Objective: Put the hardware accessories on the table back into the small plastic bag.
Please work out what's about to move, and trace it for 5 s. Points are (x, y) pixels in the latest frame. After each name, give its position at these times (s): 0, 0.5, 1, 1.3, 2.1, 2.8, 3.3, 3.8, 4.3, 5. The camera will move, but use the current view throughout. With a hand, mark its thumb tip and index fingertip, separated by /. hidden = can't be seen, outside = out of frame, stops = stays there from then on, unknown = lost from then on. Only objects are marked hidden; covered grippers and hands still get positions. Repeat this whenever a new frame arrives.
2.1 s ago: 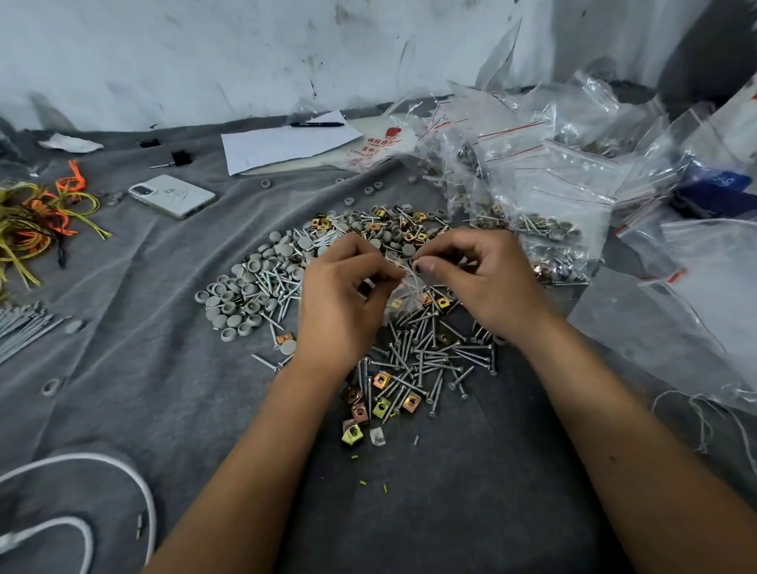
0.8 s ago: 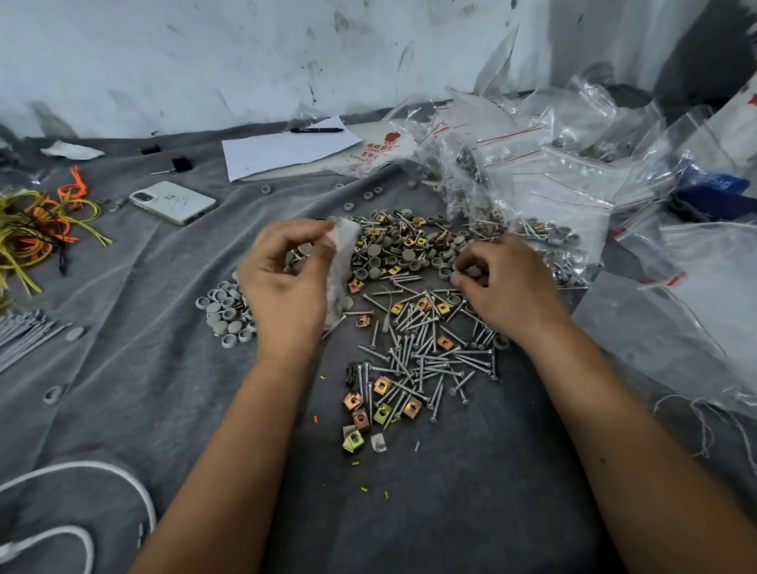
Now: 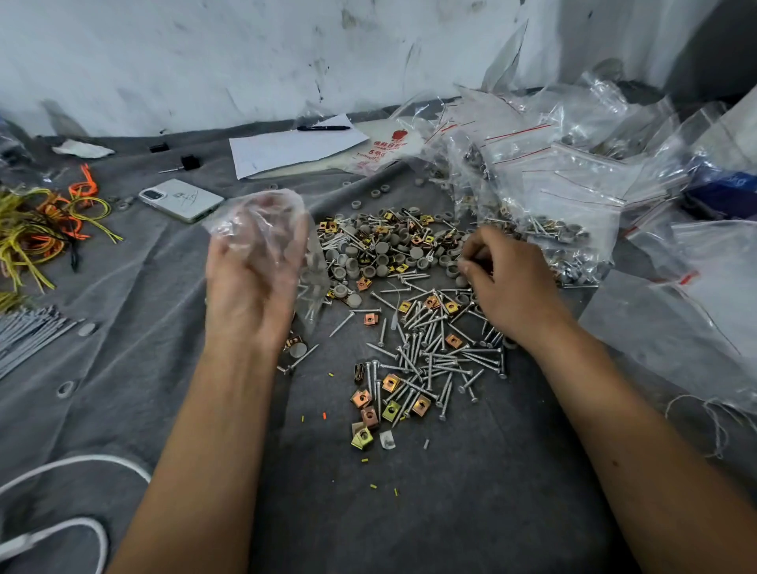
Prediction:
small clear zip bag: (278, 246) (418, 307) (406, 307) (409, 301) (405, 289) (412, 297) (406, 290) (380, 266) (309, 258) (277, 260)
left hand: (263, 214)/(274, 208) (414, 287)/(414, 286) (409, 280)/(402, 284) (404, 271)/(399, 278) (394, 276)/(395, 276) (405, 282)/(405, 282) (399, 275)/(403, 268) (363, 252)/(378, 245) (285, 220)/(276, 214) (276, 239)/(264, 225)
right hand: (461, 262)/(462, 257) (438, 258)/(435, 256) (428, 281)/(426, 280) (416, 304)/(422, 292) (456, 282)/(464, 275) (423, 279)/(419, 274) (423, 285)/(409, 278) (448, 252)/(438, 244) (446, 305)/(449, 298) (446, 315)/(443, 300)

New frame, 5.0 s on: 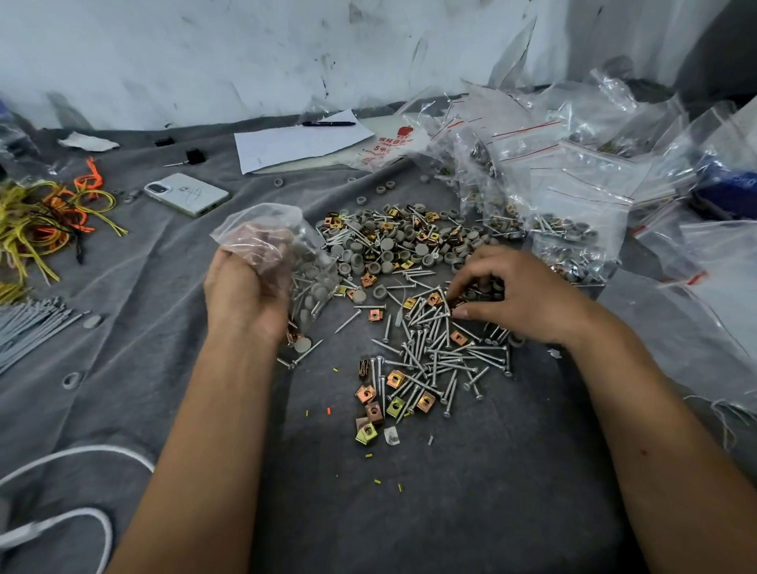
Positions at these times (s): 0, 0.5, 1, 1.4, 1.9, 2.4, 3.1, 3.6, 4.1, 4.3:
small clear zip bag: (282, 254) (270, 263) (248, 238) (300, 245) (285, 246) (235, 240) (382, 305) (376, 297) (284, 265) (236, 241)
brass square clip nut: hidden (459, 271) hidden hidden hidden hidden (392, 254) hidden hidden hidden
left hand: (281, 234)/(270, 220) (274, 236)/(259, 224) (242, 207)/(231, 197) (295, 218)/(290, 206) (278, 219)/(271, 206) (216, 199)/(202, 201) (381, 288)/(381, 283) (369, 274)/(375, 272) (261, 217)/(248, 213) (215, 213)/(190, 206)
right hand: (450, 312)/(448, 297) (457, 260)/(459, 260) (447, 278)/(442, 267) (428, 302)/(421, 292) (421, 284)/(426, 280) (408, 267)/(407, 262) (399, 264)/(397, 256) (389, 303)/(375, 290) (380, 284)/(370, 276) (334, 310)/(325, 302)

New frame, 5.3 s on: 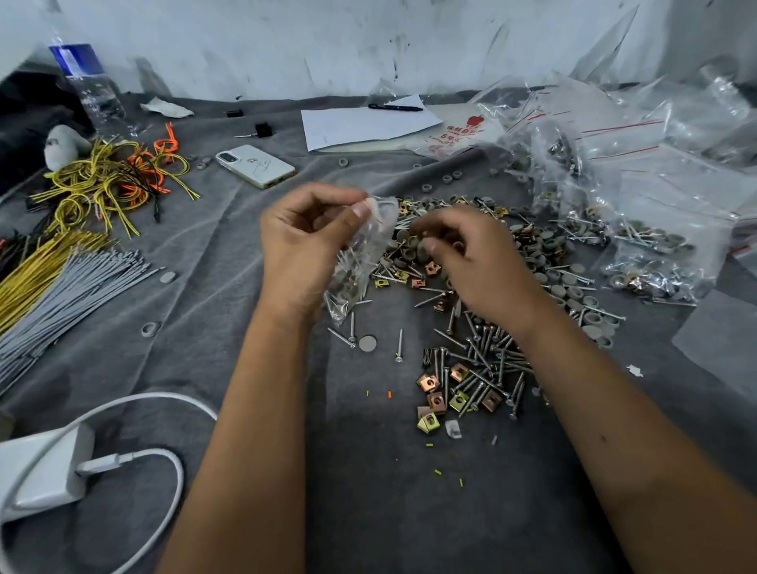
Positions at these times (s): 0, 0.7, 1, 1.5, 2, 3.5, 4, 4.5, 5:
small clear zip bag: (360, 257) (415, 284) (409, 269) (399, 251) (357, 235) (378, 247) (384, 255) (415, 280) (397, 254)
left hand: (365, 216)/(357, 204) (405, 266)/(413, 260) (401, 255)/(409, 247) (376, 227)/(379, 220) (331, 207)/(335, 205) (359, 223)/(365, 212) (382, 231)/(377, 219) (400, 262)/(411, 257) (376, 234)/(382, 224)
right hand: (425, 242)/(411, 223) (435, 245)/(431, 248) (422, 272)/(420, 265) (432, 235)/(426, 231) (390, 292)/(377, 274) (423, 271)/(419, 262) (418, 268)/(425, 257) (421, 259)/(431, 252) (432, 241)/(424, 234)

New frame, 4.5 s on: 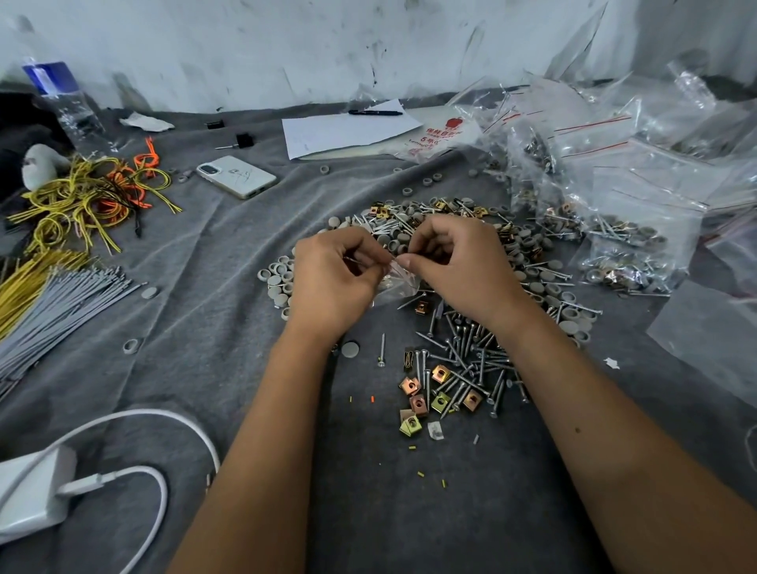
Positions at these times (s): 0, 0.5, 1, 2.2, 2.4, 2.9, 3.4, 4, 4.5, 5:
small clear zip bag: (395, 284) (375, 259) (348, 257) (398, 279) (397, 278) (389, 263) (361, 260) (387, 254) (414, 244) (421, 248)
left hand: (380, 266)/(389, 261) (354, 240)/(358, 230) (332, 230)/(328, 218) (378, 264)/(389, 258) (378, 265)/(389, 257) (371, 248)/(377, 239) (356, 236)/(349, 224) (322, 206)/(349, 218) (417, 310)/(410, 257) (419, 313)/(414, 262)
right hand: (400, 262)/(409, 255) (410, 245)/(402, 238) (392, 288)/(382, 270) (418, 249)/(410, 245) (406, 262)/(399, 253) (417, 234)/(407, 233) (365, 274)/(383, 231) (416, 246)/(409, 208) (434, 229)/(427, 202) (446, 223)/(439, 203)

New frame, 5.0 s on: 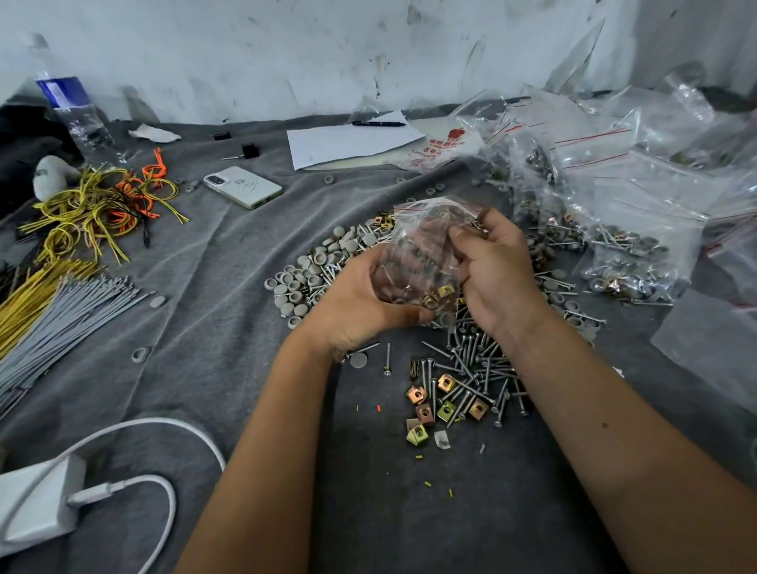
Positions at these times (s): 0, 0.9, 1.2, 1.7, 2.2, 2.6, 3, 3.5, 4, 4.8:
small clear zip bag: (426, 258) (417, 303) (410, 302) (407, 286) (405, 281) (420, 287) (430, 299) (429, 315) stops
left hand: (424, 322)/(419, 271) (399, 248)/(412, 274) (389, 251)/(367, 256) (362, 250)/(362, 268) (350, 225)/(342, 241) (409, 261)/(390, 241) (427, 245)/(402, 227) (428, 260)/(427, 255) (429, 256)/(422, 258) (422, 260)/(416, 263)
right hand: (450, 233)/(443, 214) (436, 214)/(421, 246) (407, 263)/(408, 266) (432, 239)/(424, 255) (434, 241)/(428, 258) (444, 220)/(436, 241) (460, 233)/(456, 242) (441, 252)/(439, 250) stops

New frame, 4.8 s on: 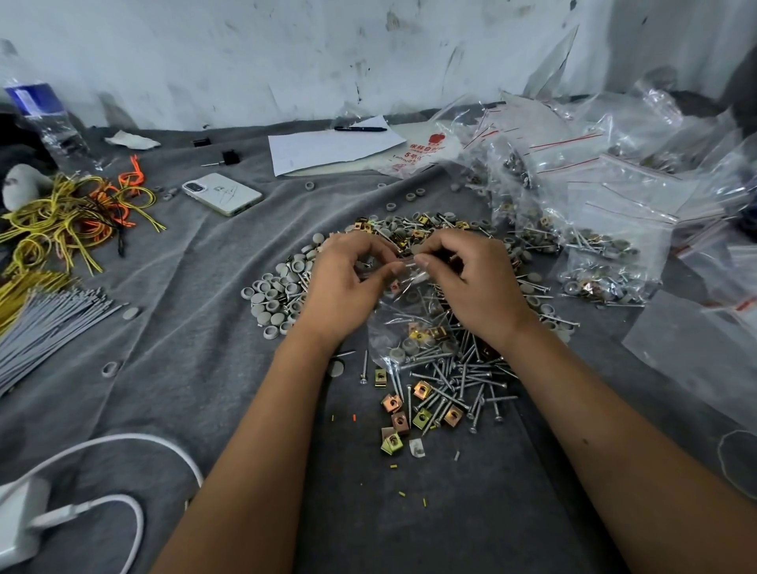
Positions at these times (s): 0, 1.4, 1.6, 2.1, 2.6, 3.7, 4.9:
small clear zip bag: (409, 317) (412, 314) (413, 312) (413, 310) (411, 306) stops
left hand: (398, 266)/(393, 270) (399, 262)/(394, 264) (402, 257)/(397, 259) (394, 251)/(397, 252) (403, 256)/(406, 252) (401, 249)/(404, 245) (397, 251)/(401, 250)

